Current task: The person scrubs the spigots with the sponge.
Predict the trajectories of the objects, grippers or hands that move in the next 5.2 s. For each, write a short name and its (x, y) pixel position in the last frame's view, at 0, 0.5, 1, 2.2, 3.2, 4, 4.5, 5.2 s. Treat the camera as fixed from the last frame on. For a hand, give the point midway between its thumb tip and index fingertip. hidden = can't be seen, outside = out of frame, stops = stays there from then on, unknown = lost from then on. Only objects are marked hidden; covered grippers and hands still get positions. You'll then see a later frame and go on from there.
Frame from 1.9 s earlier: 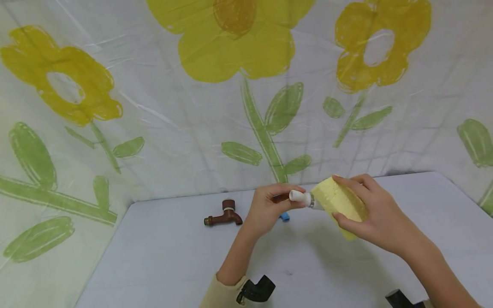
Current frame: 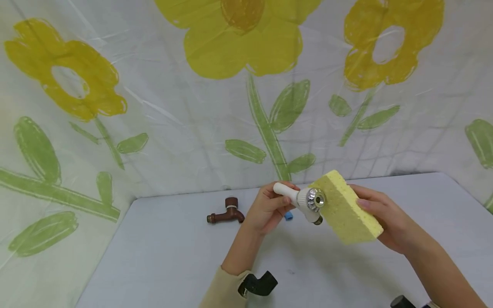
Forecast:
yellow sponge: (347, 208) (342, 207) (338, 203) (340, 191) (343, 194) (349, 187) (355, 186) (366, 189)
white spigot: (303, 201) (304, 203) (300, 188) (305, 199) (307, 199) (309, 199) (304, 193) (312, 196)
left hand: (288, 194) (290, 193) (290, 187) (299, 194) (301, 191) (298, 192) (292, 184) (304, 188)
right hand: (342, 196) (341, 194) (341, 191) (337, 192) (339, 196) (348, 182) (353, 179) (363, 181)

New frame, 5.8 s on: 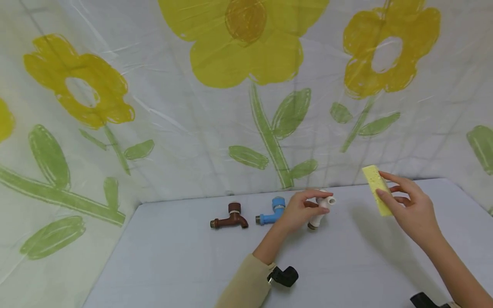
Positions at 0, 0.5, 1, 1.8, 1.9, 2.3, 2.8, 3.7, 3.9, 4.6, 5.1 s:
yellow sponge: (378, 190) (384, 189) (386, 190) (381, 192) (381, 192) (368, 193) (346, 191) (313, 194) (311, 194) (315, 196) (320, 194)
white spigot: (322, 208) (327, 209) (329, 206) (329, 212) (329, 212) (316, 221) stops
left hand: (328, 203) (331, 207) (328, 203) (328, 207) (328, 206) (319, 202) (288, 202) (270, 219) (271, 220) (272, 217) (265, 216)
right hand: (376, 183) (382, 182) (385, 182) (379, 185) (379, 185) (366, 185) (343, 185) (308, 188) (307, 188) (310, 188) (315, 186)

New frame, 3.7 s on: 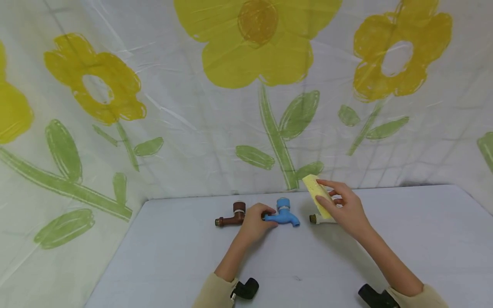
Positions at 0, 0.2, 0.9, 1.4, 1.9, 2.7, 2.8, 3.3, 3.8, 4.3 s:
yellow sponge: (319, 196) (317, 196) (320, 198) (325, 196) (322, 197) (319, 194) (321, 193) (318, 194) (312, 197) (307, 201)
blue spigot: (283, 216) (283, 216) (288, 216) (288, 216) (291, 199) (291, 189) stops
left hand: (274, 219) (275, 220) (277, 217) (270, 217) (271, 205) (271, 198) (271, 198) (272, 198) (273, 198) (277, 199)
right hand: (314, 189) (312, 189) (316, 190) (321, 188) (316, 193) (312, 196) (314, 196) (309, 196) (303, 201) (297, 206)

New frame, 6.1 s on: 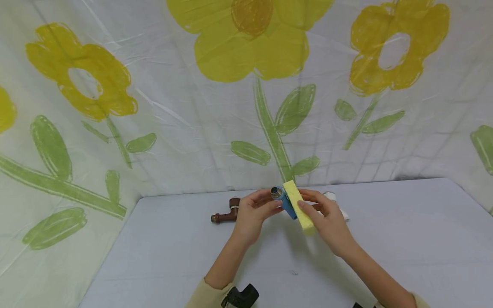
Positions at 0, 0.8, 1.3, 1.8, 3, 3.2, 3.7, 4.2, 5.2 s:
yellow sponge: (299, 207) (301, 204) (302, 203) (302, 203) (308, 196) (311, 195) (309, 196) (310, 197) (302, 201)
blue spigot: (285, 203) (290, 213) (286, 213) (280, 210) (277, 203) stops
left hand: (277, 199) (284, 204) (285, 208) (286, 210) (275, 199) (270, 192) stops
right hand: (293, 196) (296, 193) (299, 191) (299, 191) (304, 187) (308, 186) (305, 187) (304, 192) (296, 204)

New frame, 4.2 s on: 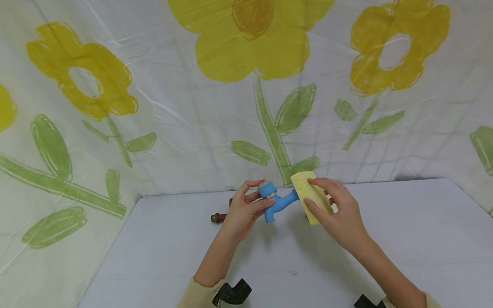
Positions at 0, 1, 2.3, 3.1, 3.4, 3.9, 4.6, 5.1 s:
yellow sponge: (310, 197) (302, 201) (297, 204) (299, 204) (296, 208) (298, 207) (294, 210) (297, 206)
blue spigot: (276, 203) (275, 201) (274, 202) (276, 202) (274, 196) (272, 191) (271, 190) (272, 196)
right hand: (305, 192) (296, 204) (290, 209) (292, 209) (289, 212) (289, 213) (285, 214) (290, 212)

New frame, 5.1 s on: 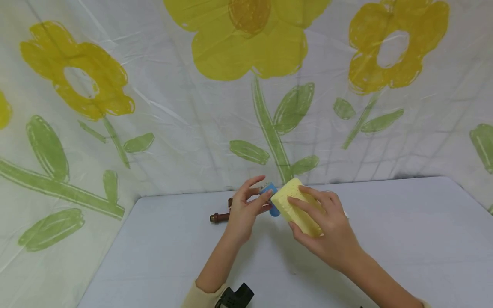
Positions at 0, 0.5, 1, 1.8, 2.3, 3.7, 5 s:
blue spigot: (270, 196) (275, 201) (278, 203) (278, 204) (269, 192) (264, 188) (266, 195)
left hand: (267, 186) (273, 192) (272, 193) (271, 193) (261, 187) (254, 184) (259, 186)
right hand: (288, 212) (292, 211) (297, 206) (294, 202) (285, 210) (281, 216) (286, 211)

